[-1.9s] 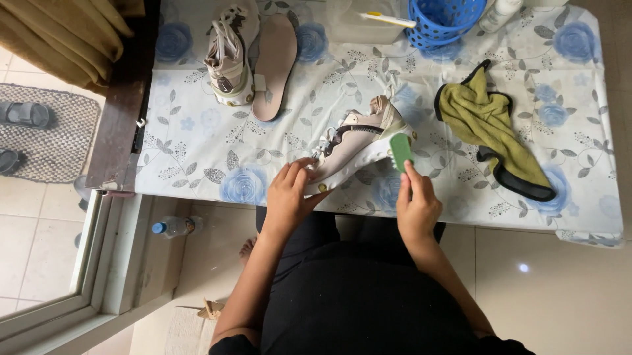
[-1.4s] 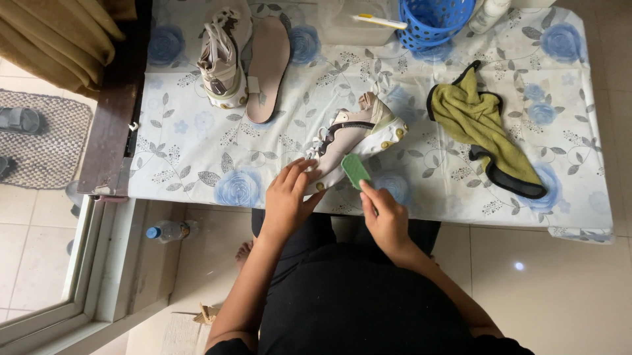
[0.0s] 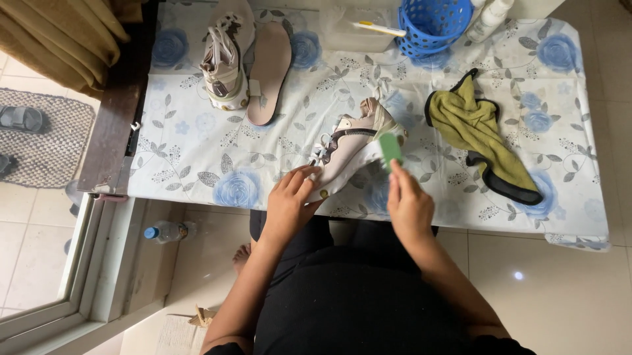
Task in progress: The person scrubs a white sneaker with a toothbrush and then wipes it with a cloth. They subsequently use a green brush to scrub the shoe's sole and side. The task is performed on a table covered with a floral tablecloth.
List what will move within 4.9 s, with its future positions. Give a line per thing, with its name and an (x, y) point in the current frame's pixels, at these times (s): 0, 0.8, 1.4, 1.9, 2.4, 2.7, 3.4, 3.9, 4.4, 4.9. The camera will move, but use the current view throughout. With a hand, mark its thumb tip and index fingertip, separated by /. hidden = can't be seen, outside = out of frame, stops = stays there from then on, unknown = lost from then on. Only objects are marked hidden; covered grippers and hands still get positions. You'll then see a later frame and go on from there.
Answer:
green scrub brush: (391, 150) (366, 167) (408, 136) (389, 148) (376, 159) (371, 165) (385, 150) (364, 164) (399, 139) (392, 140)
right hand: (390, 178)/(389, 162) (372, 192)/(370, 175) (408, 161)/(409, 144) (389, 178)/(387, 156) (379, 185)/(378, 166) (376, 193)/(373, 172) (385, 177)/(383, 161) (373, 185)/(367, 169) (400, 164)/(401, 148) (392, 167)/(390, 151)

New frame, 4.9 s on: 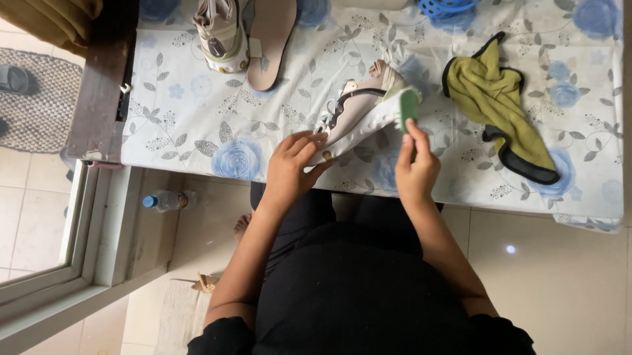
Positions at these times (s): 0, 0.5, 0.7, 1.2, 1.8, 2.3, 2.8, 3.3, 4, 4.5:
green scrub brush: (409, 108) (366, 139) (426, 106) (411, 119) (426, 111) (424, 114) (379, 146) (420, 117) (407, 126) (392, 122)
left hand: (334, 160)/(324, 149) (335, 159)/(321, 149) (335, 161)/(323, 151) (336, 168)/(327, 158) (334, 168)/(326, 158) (335, 168)/(328, 158) (334, 166)/(325, 156) (331, 172)/(326, 162) (333, 166)/(323, 158) (335, 163)/(323, 152)
right hand: (407, 138)/(406, 121) (370, 165)/(368, 151) (428, 130)/(428, 115) (409, 149)/(408, 133) (425, 141)/(424, 122) (418, 143)/(419, 125) (386, 173)/(381, 156) (421, 148)/(420, 127) (406, 152)/(406, 136) (391, 150)/(391, 135)

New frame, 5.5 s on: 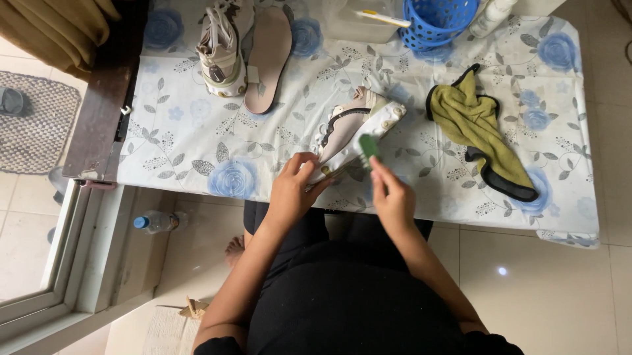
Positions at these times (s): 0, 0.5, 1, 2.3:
green scrub brush: (368, 151) (361, 166) (351, 187) (341, 196)
left hand: (329, 181)/(317, 170) (332, 184)/(320, 177) (331, 188)/(320, 182) (329, 188)/(324, 184)
right hand: (375, 175)/(372, 160) (372, 189)/(365, 175) (366, 208)/(357, 195) (358, 219)/(351, 203)

